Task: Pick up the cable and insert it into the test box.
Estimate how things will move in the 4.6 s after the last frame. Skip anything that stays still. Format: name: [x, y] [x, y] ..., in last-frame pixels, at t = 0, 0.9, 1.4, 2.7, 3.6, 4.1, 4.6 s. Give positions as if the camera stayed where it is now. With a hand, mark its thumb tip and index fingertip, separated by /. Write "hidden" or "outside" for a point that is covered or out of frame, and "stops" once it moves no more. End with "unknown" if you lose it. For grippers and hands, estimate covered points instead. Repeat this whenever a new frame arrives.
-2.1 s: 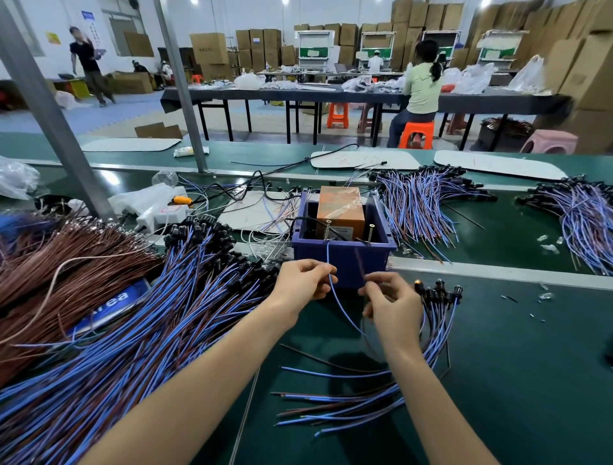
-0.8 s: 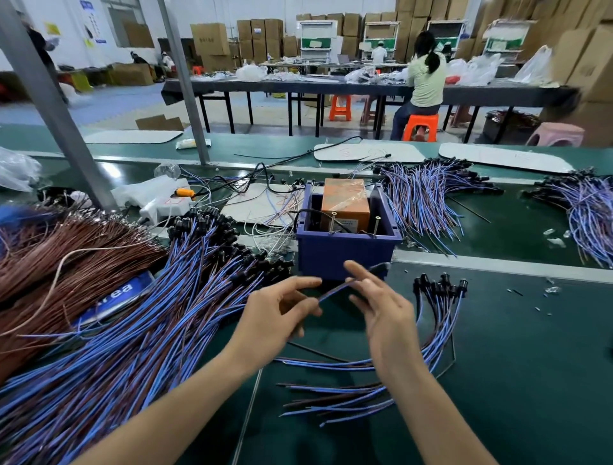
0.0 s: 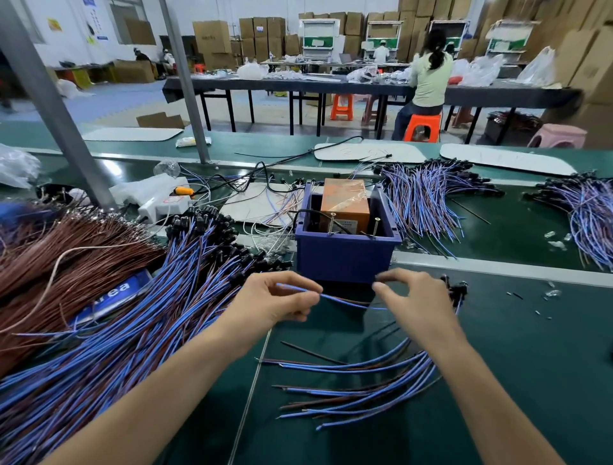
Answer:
blue and brown cable with black socket: [369, 307] [369, 319] [369, 320] [369, 320] [383, 359] hidden hidden
blue and brown cable with black socket: hidden hidden hidden hidden [190, 328] [266, 323] [363, 341]
left hand: [317, 301]/[321, 295] [334, 250]/[341, 253] [335, 253]/[343, 258] [332, 253]/[339, 257] [258, 295]/[256, 292] [306, 307]/[311, 304] [275, 316]/[278, 319]
right hand: [375, 282]/[373, 276] [370, 274]/[367, 276] [375, 275]/[371, 277] [368, 270]/[365, 272] [315, 334]/[308, 343] [330, 284]/[316, 292] [449, 279]/[440, 296]

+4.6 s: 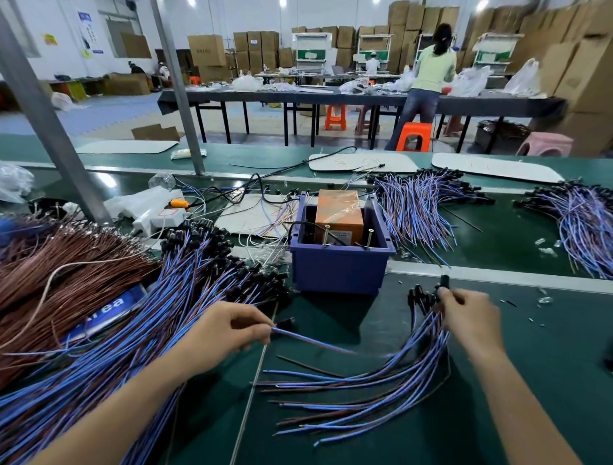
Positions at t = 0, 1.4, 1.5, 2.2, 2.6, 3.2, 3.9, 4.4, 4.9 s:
blue and brown cable with black socket: [359, 353] [364, 330] [363, 331] [366, 331] [368, 327] [373, 323] stops
left hand: [270, 330]/[274, 333] [328, 253]/[334, 257] [328, 253]/[334, 257] [329, 252]/[335, 256] [326, 255]/[330, 258] stops
right hand: [443, 288]/[435, 306] [362, 274]/[353, 283] [365, 274]/[354, 282] [360, 269]/[354, 275] [370, 267]/[360, 274] [368, 262]/[359, 268] [367, 263]/[357, 269] stops

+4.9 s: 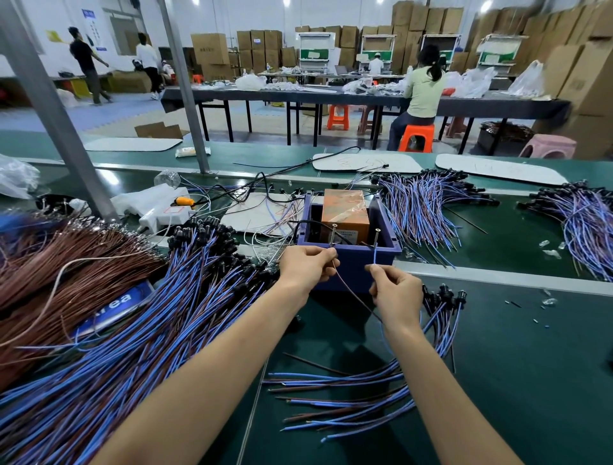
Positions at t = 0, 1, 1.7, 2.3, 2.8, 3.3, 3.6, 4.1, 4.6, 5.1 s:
blue and brown cable with black socket: [379, 320] [394, 294] [396, 290] [391, 295] [369, 343] [384, 366] [379, 375] stops
blue and brown cable with black socket: hidden hidden hidden hidden hidden [207, 364] [214, 317] [313, 289] [398, 316] [416, 311]
left hand: [332, 249]/[337, 257] [328, 234]/[328, 236] [327, 237]/[329, 239] [327, 235]/[328, 237] [327, 263]/[330, 269] [276, 328]/[282, 315] [260, 266]/[262, 266] [349, 269]/[366, 242] [317, 268]/[322, 269] [365, 255]/[371, 254]
right hand: [371, 266]/[362, 269] [383, 241]/[380, 245] [385, 237]/[383, 239] [386, 236]/[383, 238] [363, 272]/[358, 276] [334, 343]/[333, 344] [330, 352]/[360, 372] [392, 234]/[378, 244] [455, 275]/[463, 304] [375, 264]/[373, 247]

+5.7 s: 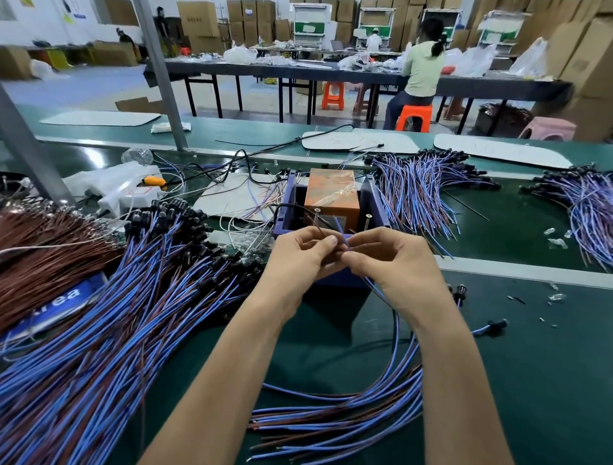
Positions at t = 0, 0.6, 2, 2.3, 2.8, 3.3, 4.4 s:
blue and brown cable with black socket: [402, 316] [398, 326] [387, 324] [387, 327] [385, 337] hidden hidden
blue and brown cable with black socket: hidden hidden hidden hidden hidden [171, 339] [270, 288]
left hand: [334, 238]/[345, 239] [314, 235]/[333, 249] [300, 234]/[311, 251] [303, 237]/[310, 257] [308, 236]/[318, 260] [233, 298]/[241, 298] [317, 251]/[322, 258]
right hand: [338, 257]/[342, 247] [389, 236]/[382, 243] [389, 233]/[381, 238] [386, 239]/[380, 243] [385, 236]/[378, 242] [335, 294]/[316, 288] [350, 222]/[348, 197]

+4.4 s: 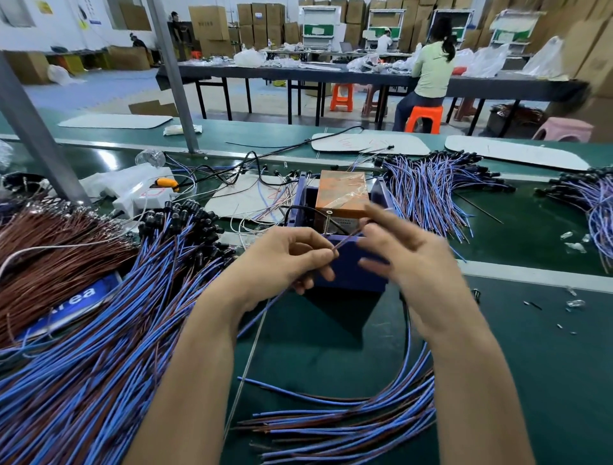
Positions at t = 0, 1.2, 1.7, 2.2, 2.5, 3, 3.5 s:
blue and brown cable with black socket: [283, 290] [386, 337] [397, 341] [396, 332] [395, 331] [394, 331] [388, 326]
left hand: [329, 254]/[334, 260] [337, 235]/[336, 236] [323, 244]/[327, 252] [320, 234]/[321, 248] [317, 231]/[319, 245] [317, 231]/[318, 245] [316, 226]/[313, 241]
right hand: [363, 225]/[361, 199] [357, 240]/[355, 244] [397, 248]/[392, 253] [388, 240]/[384, 246] [398, 236]/[392, 243] [393, 231]/[389, 239] [381, 229]/[381, 228]

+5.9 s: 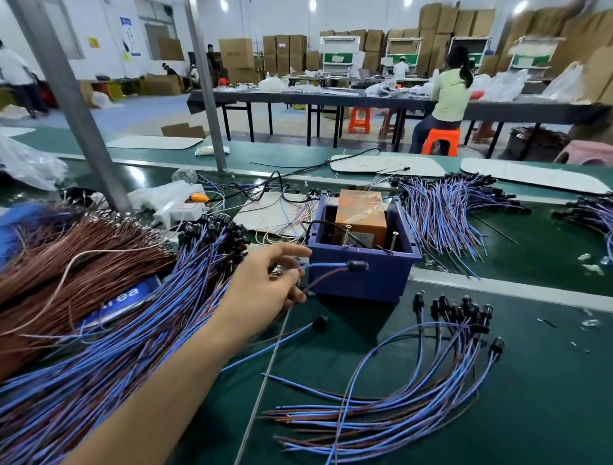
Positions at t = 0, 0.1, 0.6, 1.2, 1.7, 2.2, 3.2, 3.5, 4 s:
blue and brown cable with black socket: [244, 302] [270, 311] [397, 365] [387, 366] [389, 369] [390, 352] stops
left hand: [295, 270]/[313, 254] [322, 286]/[340, 272] [298, 367]/[295, 380] [366, 287]/[365, 291] [372, 274]/[382, 272] [349, 251]/[347, 254] [338, 247]/[340, 245] [334, 247]/[341, 244] [328, 258]/[332, 254]

